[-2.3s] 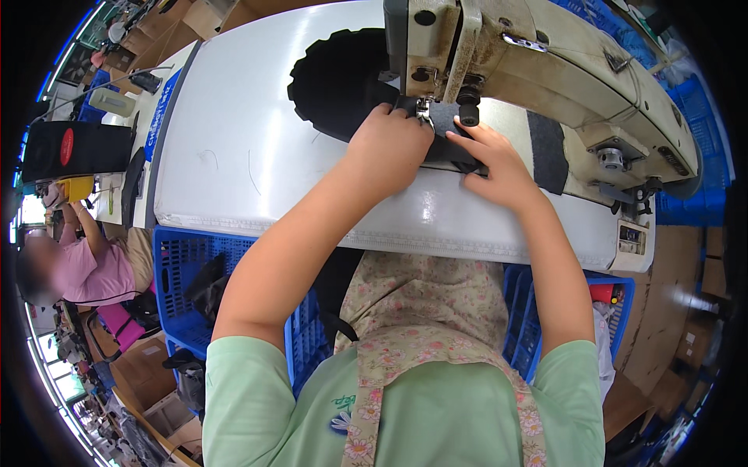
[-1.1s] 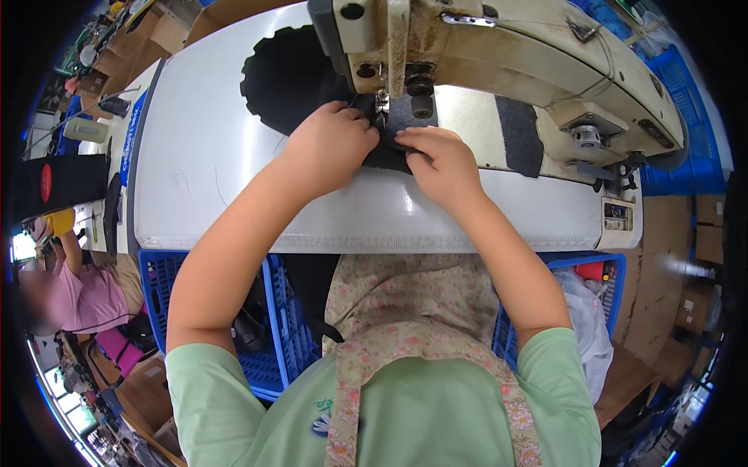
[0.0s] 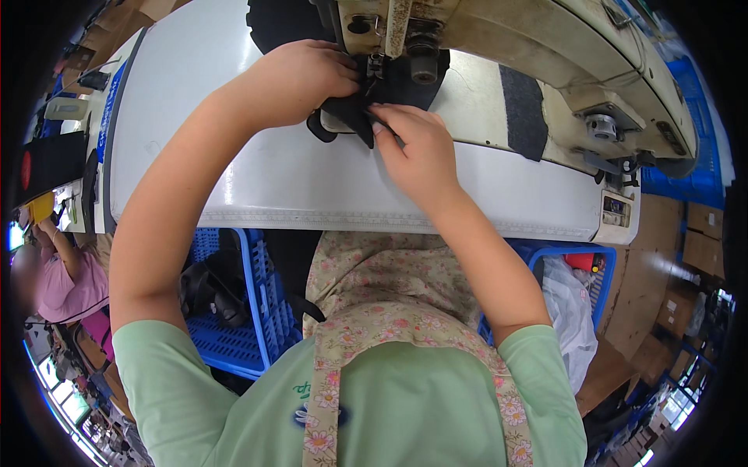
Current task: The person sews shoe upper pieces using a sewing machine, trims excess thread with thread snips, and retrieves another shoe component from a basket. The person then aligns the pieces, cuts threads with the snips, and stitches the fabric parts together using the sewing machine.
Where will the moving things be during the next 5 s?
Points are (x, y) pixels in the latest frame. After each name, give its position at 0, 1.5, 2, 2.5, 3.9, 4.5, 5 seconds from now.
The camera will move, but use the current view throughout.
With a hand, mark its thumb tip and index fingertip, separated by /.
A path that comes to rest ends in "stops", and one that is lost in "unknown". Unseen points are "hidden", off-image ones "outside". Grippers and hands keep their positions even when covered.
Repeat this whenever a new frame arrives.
black shoe upper: (339, 64) (311, 45) (301, 52) (303, 66) (308, 64) stops
left hand: (318, 87)/(352, 85) (326, 95)/(356, 80) (338, 101)/(359, 80) (322, 128)/(355, 95) (320, 128)/(359, 99) (324, 130)/(364, 99) (332, 125)/(368, 96)
right hand: (379, 128)/(374, 113) (396, 107)/(385, 95) (400, 104)/(386, 88) (407, 107)/(392, 100) (409, 113)/(394, 98) (410, 117)/(388, 97) (414, 115)/(390, 93)

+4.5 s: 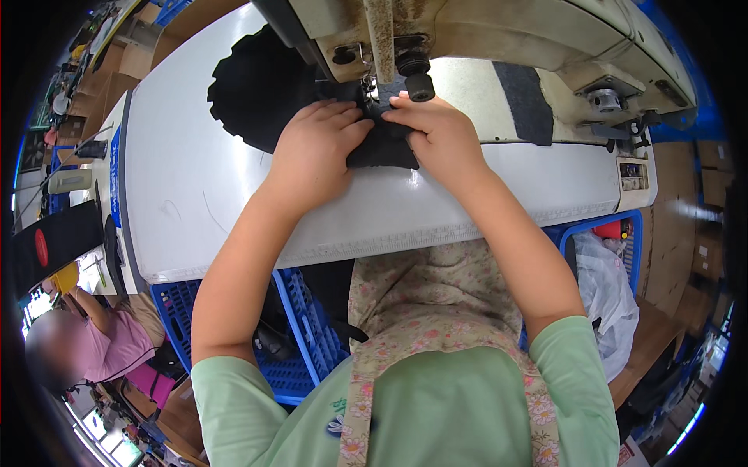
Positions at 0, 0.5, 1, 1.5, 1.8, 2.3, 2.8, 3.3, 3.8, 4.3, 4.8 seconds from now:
black shoe upper: (304, 96) (304, 95) (305, 85) (307, 99) (307, 101) (303, 103) (300, 90) (298, 85) (291, 81) (299, 86) (296, 85)
left hand: (334, 160)/(365, 121) (341, 154)/(369, 117) (337, 142)/(366, 109) (352, 142)/(373, 103) (359, 136)/(375, 98) (358, 139)/(369, 106) (332, 145)/(363, 108) (331, 138)/(362, 103) (333, 129)/(356, 98) (334, 149)/(359, 106) (330, 151)/(359, 107)
right hand: (415, 129)/(388, 113) (418, 125)/(389, 110) (414, 114)/(389, 104) (418, 104)/(392, 95) (418, 98)/(391, 91) (422, 102)/(393, 97) (415, 114)/(387, 106) (419, 112)/(394, 107) (412, 110)/(386, 103) (405, 112)/(383, 108) (405, 116)/(384, 110)

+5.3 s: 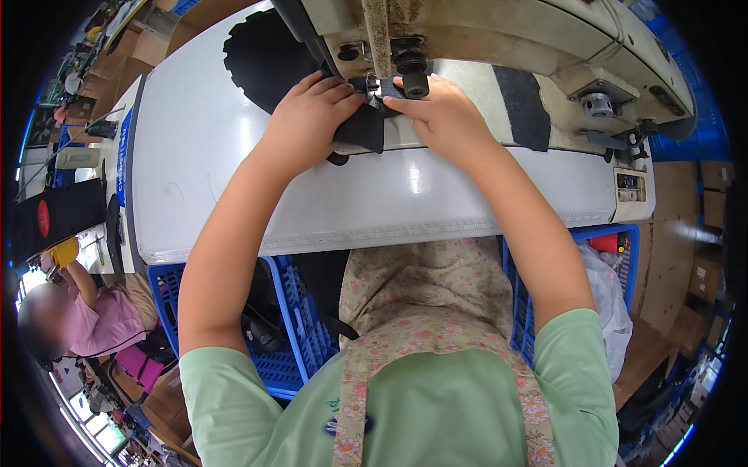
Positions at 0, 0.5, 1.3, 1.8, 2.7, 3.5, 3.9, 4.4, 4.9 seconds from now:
black shoe upper: (302, 72) (295, 70) (316, 99) (318, 102) (309, 81) (304, 72) stops
left hand: (330, 126)/(361, 96) (338, 147)/(351, 112) (345, 149)/(354, 113) (338, 153)/(355, 125) (327, 129)/(352, 96) (331, 117)/(351, 92) (332, 118)/(357, 88) (331, 116)/(356, 90) (363, 126)/(371, 105)
right hand: (412, 113)/(388, 104) (415, 117)/(389, 104) (402, 130)/(384, 129) (406, 136)/(385, 131) (406, 113)/(381, 111) (410, 107)/(380, 103) (413, 108)/(382, 103) (416, 108)/(385, 103) (416, 108)/(388, 100)

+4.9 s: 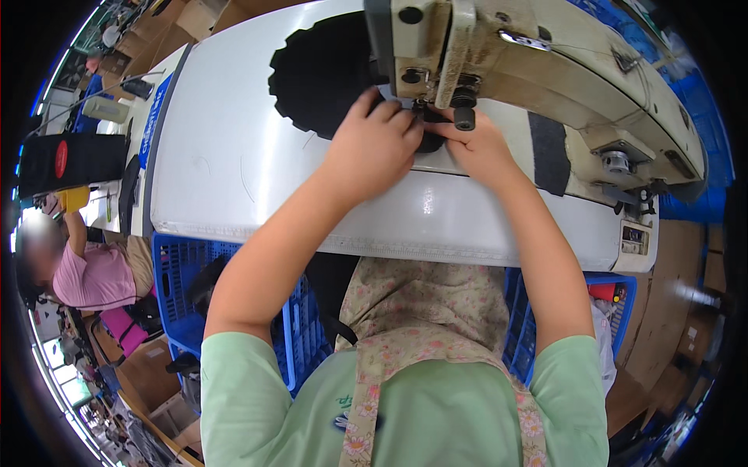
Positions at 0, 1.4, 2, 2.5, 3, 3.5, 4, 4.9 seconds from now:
black shoe upper: (356, 82) (448, 125) (451, 124) (452, 119) (458, 106) (461, 106) (464, 106) (452, 112)
left hand: (402, 144)/(413, 125) (394, 142)/(400, 130) (395, 135)/(398, 125) (393, 130)/(397, 119) (397, 109)/(390, 108) (391, 110)/(395, 101) (388, 114)/(396, 100) (383, 114)/(388, 102)
right hand: (452, 135)/(428, 123) (460, 166)/(441, 135) (456, 161)/(440, 138) (447, 154)/(452, 147) (444, 139)/(449, 134) (448, 139)/(440, 122) (445, 139)/(442, 124) (582, 186)/(590, 173)

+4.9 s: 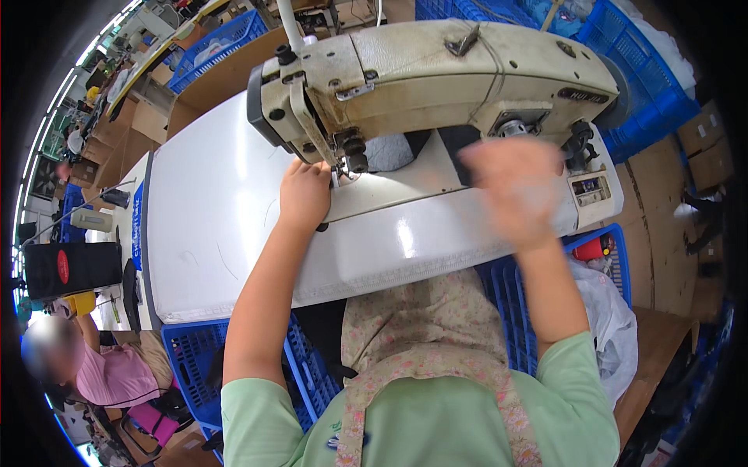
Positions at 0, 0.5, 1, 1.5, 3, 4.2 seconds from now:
black shoe upper: (380, 152) (378, 157) (359, 152) (238, 163) (236, 215) (249, 257)
thread snips: hidden hidden hidden (592, 194) (345, 191) (314, 253)
left hand: (323, 175)/(325, 162) (324, 180)/(323, 176) (320, 170)/(320, 154) (296, 195)/(295, 188) (279, 247)/(280, 221) (295, 300)/(294, 270)
right hand: (495, 170)/(495, 155) (611, 67)/(614, 81) (626, 127)/(621, 124) (594, 185)/(595, 178) (341, 204)/(334, 182) (296, 277)/(294, 227)

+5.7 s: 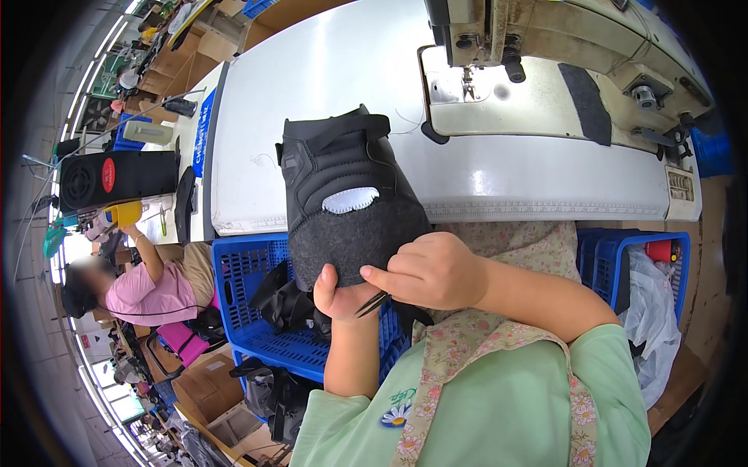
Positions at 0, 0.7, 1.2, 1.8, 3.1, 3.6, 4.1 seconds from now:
black shoe upper: (348, 201) (352, 200) (354, 198) (356, 200) (416, 237) stops
thread snips: (379, 299) (381, 295) (383, 291) (383, 296) (495, 167) (500, 163) (498, 161)
left hand: (312, 274)/(340, 220) (337, 269)/(353, 226) (340, 267)/(360, 226) (338, 270)/(356, 224) (416, 299)/(401, 229) (425, 296)/(409, 224) (427, 294)/(409, 223)
right hand: (392, 282)/(366, 273) (393, 277)/(372, 270) (398, 277)/(374, 267) (396, 279)/(373, 270) (435, 199)/(476, 152) (440, 198)/(481, 151) (441, 197)/(476, 151)

